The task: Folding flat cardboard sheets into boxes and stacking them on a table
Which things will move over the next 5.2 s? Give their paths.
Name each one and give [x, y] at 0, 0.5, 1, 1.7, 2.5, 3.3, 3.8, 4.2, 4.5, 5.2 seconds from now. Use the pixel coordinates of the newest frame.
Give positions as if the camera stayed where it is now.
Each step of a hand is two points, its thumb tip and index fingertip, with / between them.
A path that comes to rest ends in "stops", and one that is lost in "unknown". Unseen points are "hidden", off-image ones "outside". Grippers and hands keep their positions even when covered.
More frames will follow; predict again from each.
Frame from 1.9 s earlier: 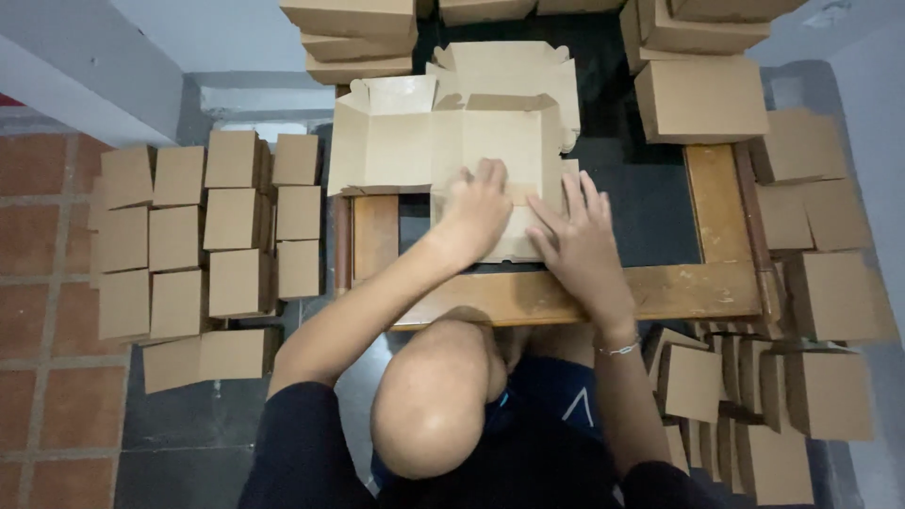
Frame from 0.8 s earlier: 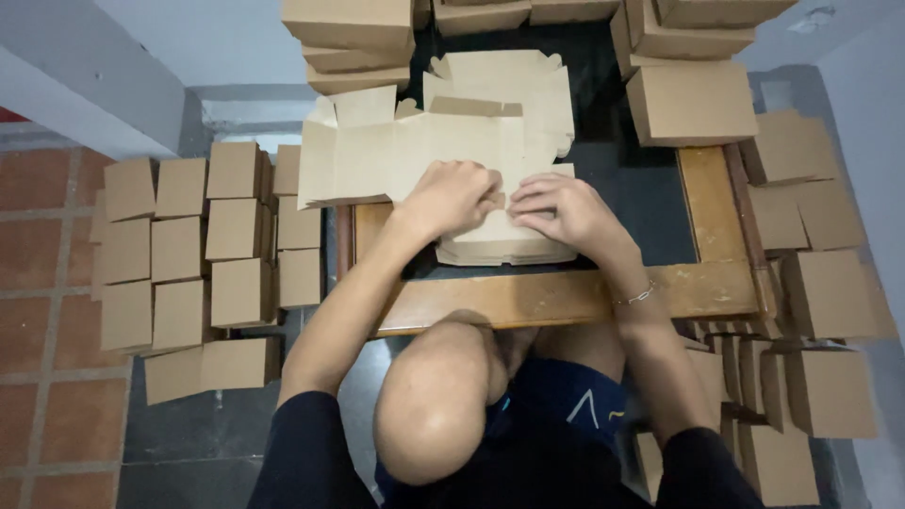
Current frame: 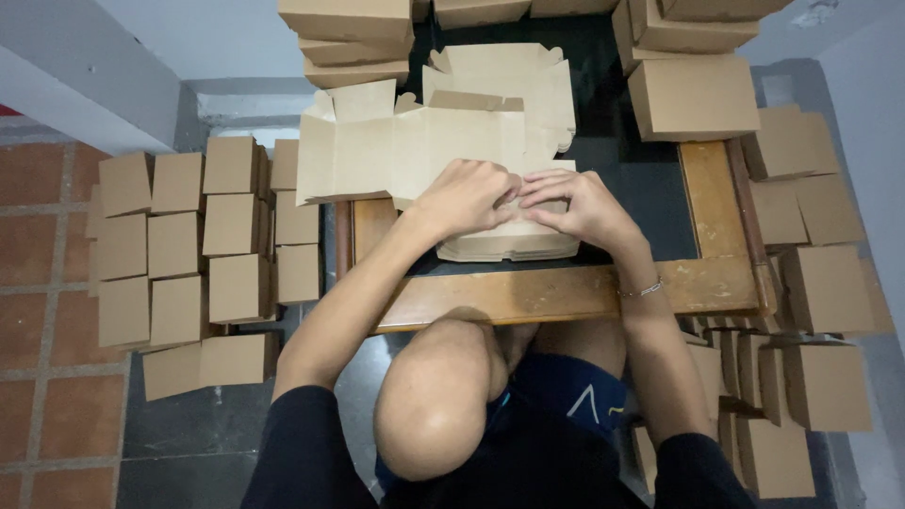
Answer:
brown cardboard clamshell box blank: [410, 150] [411, 151] [410, 152] [412, 150] [409, 151] [409, 153] [408, 154] [409, 146] [412, 148] [570, 42]
left hand: [509, 218]/[499, 207] [508, 207]/[498, 207] [500, 203]/[524, 175] [504, 203]/[497, 197] [506, 211]/[500, 196] [507, 211]/[501, 197] [509, 212]/[498, 201] [489, 216]/[473, 197] [365, 221]/[358, 208] [545, 42]/[536, 1]
right hand: [526, 219]/[519, 207] [525, 199]/[527, 194] [529, 197]/[533, 189] [532, 196]/[537, 183] [519, 193]/[534, 184] [514, 199]/[531, 188] [515, 201]/[530, 187] [524, 196]/[532, 185] [521, 178]/[535, 175] [592, 177]/[677, 95]

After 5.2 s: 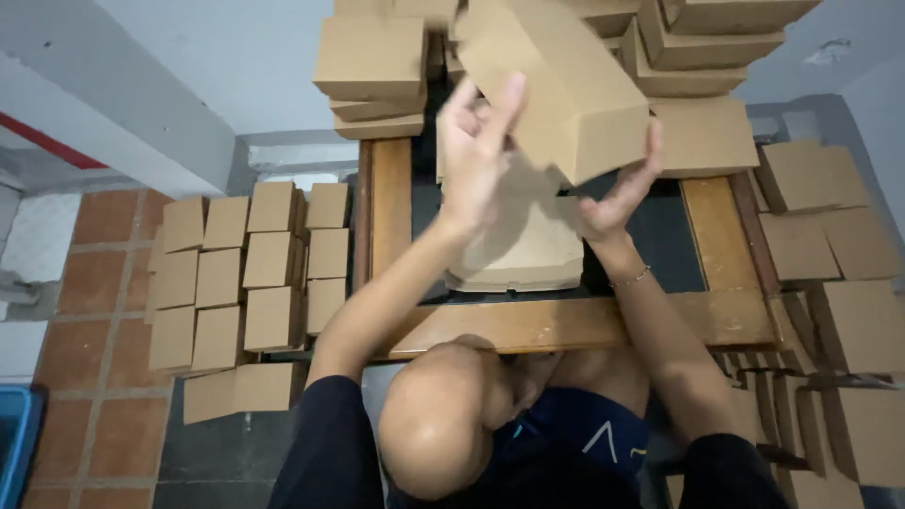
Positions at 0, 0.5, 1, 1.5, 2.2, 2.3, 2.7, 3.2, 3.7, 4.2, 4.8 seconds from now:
brown cardboard clamshell box blank: [552, 88] [485, 140] [448, 155] [445, 165] [445, 162] [445, 159] [462, 162] [482, 145] [475, 149] [481, 148] [492, 126]
left hand: [522, 89]/[519, 57] [535, 116]/[557, 133] [491, 114]/[512, 137] [506, 150]/[508, 152] [510, 146]/[512, 147] [510, 145]/[515, 151] [513, 149]/[516, 155] [533, 160]/[539, 164] [545, 164]/[547, 166] [540, 162]/[548, 168] [536, 169]/[538, 166]
right hand: [584, 203]/[659, 129] [557, 148]/[551, 152] [554, 152]/[563, 150] [514, 183]/[510, 193] [572, 159]/[554, 192] [561, 150]/[526, 168] [546, 168]/[536, 155] [547, 174]/[570, 137] [563, 157]/[564, 133] [549, 156]/[563, 138] [553, 154]/[569, 161]

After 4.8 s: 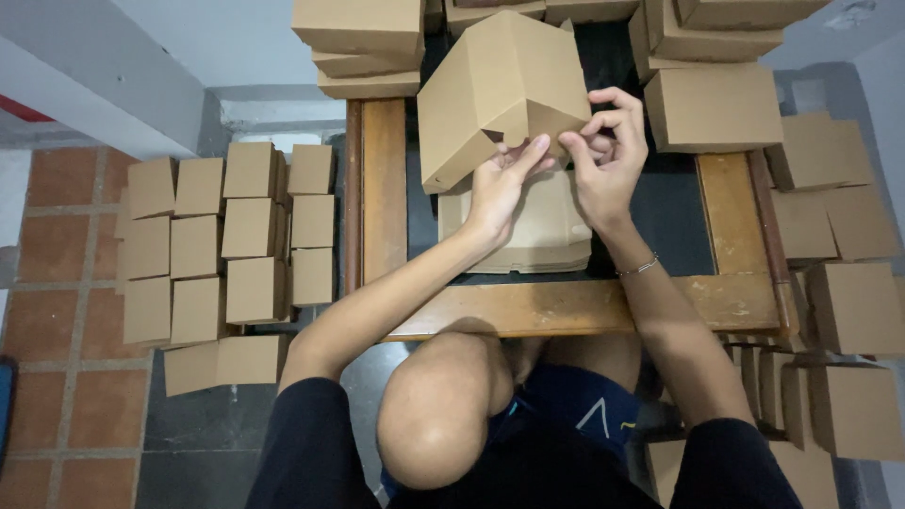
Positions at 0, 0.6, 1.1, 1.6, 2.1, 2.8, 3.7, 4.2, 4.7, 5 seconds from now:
brown cardboard clamshell box blank: [498, 92] [496, 89] [492, 112] [477, 116] [473, 125] [488, 111] [545, 183] [500, 213] [486, 227] [478, 232]
left hand: [545, 144]/[546, 139] [551, 146]/[549, 137] [546, 135]/[545, 147] [534, 142]/[544, 139] [528, 120]/[531, 127] [551, 142]/[535, 167] [539, 150]/[549, 133] [536, 131]/[546, 137] [552, 119]/[548, 138] [544, 130]/[548, 148]
right hand: [567, 128]/[585, 137] [575, 123]/[591, 132] [601, 111]/[591, 132] [565, 127]/[570, 152] [537, 153]/[560, 151] [539, 155]/[563, 163] [600, 118]/[592, 78] [548, 171]/[557, 99] [524, 200]/[552, 132] [521, 194]/[552, 136]

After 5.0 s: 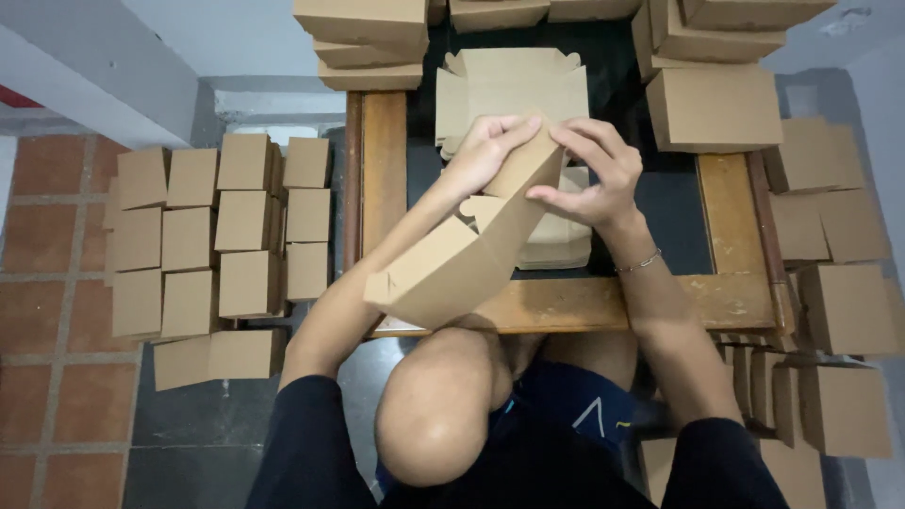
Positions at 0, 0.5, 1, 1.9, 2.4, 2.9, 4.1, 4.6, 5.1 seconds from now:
brown cardboard clamshell box blank: [478, 223] [457, 213] [402, 171] [462, 146] [475, 140] [473, 141] [477, 138] [479, 137] [483, 124]
left hand: [545, 122]/[548, 140] [530, 119]/[517, 114] [484, 148]/[497, 90] [548, 150]/[559, 121] [538, 137]/[537, 127] [538, 141]/[533, 137] [556, 148]/[566, 158] [553, 157]/[557, 169] [549, 134]/[559, 93]
right hand: [521, 186]/[554, 127] [510, 186]/[531, 111] [524, 154]/[528, 172] [556, 125]/[552, 128] [552, 122]/[565, 123] [558, 119]/[573, 122] [545, 135]/[552, 125] [531, 141]/[534, 134] [547, 129]/[578, 83]

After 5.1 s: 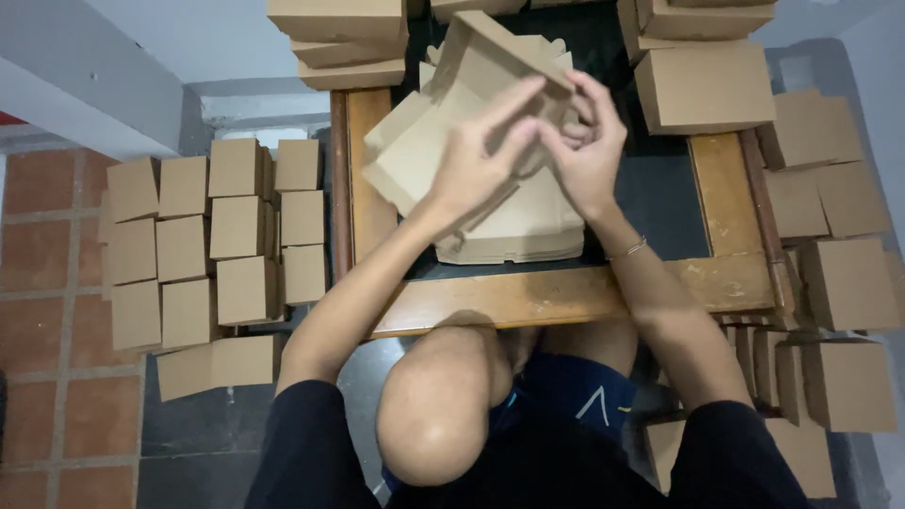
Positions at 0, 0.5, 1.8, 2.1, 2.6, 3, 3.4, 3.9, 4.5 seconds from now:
brown cardboard clamshell box blank: [470, 120] [539, 139] [549, 166] [545, 179] [513, 185] [512, 190] [513, 189] [468, 143] [476, 132]
left hand: [538, 127]/[545, 84] [496, 93]/[481, 38] [470, 88]/[475, 91] [503, 127]/[463, 81] [495, 96]/[495, 75] [507, 107]/[506, 79] [515, 114]/[490, 137] [440, 88]/[447, 84] [436, 78]/[466, 77]
right hand: [536, 121]/[565, 73] [650, 86]/[675, 71] [605, 96]/[573, 57] [590, 108]/[585, 46] [549, 116]/[528, 96] [555, 120]/[527, 96] [556, 117]/[531, 98] [546, 113]/[518, 112] [556, 114]/[558, 93]

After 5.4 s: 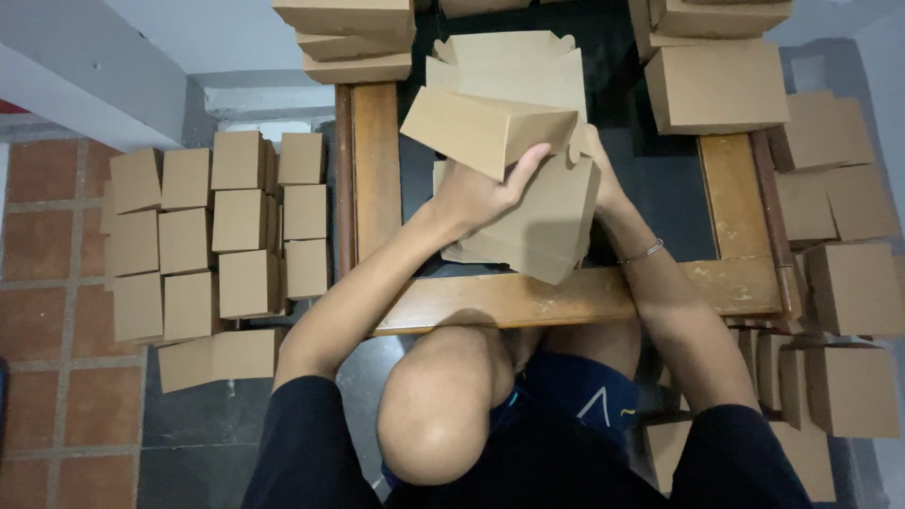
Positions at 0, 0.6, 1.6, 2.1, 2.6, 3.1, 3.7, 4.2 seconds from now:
brown cardboard clamshell box blank: [516, 163] [520, 161] [491, 97] [489, 90] [484, 96] [482, 99] [494, 89] [497, 88]
left hand: [551, 153]/[540, 117] [559, 187]/[540, 195] [530, 132]/[531, 114] [516, 120]/[507, 90] [521, 124]/[524, 109] [515, 126]/[520, 122] [508, 107]/[518, 127] [523, 122]/[533, 135]
right hand: [573, 129]/[522, 121] [590, 158]/[555, 166] [544, 127]/[569, 109] [539, 128]/[560, 98] [536, 121]/[552, 115] [539, 119]/[555, 121] [567, 99]/[562, 123] [546, 127]/[550, 142]

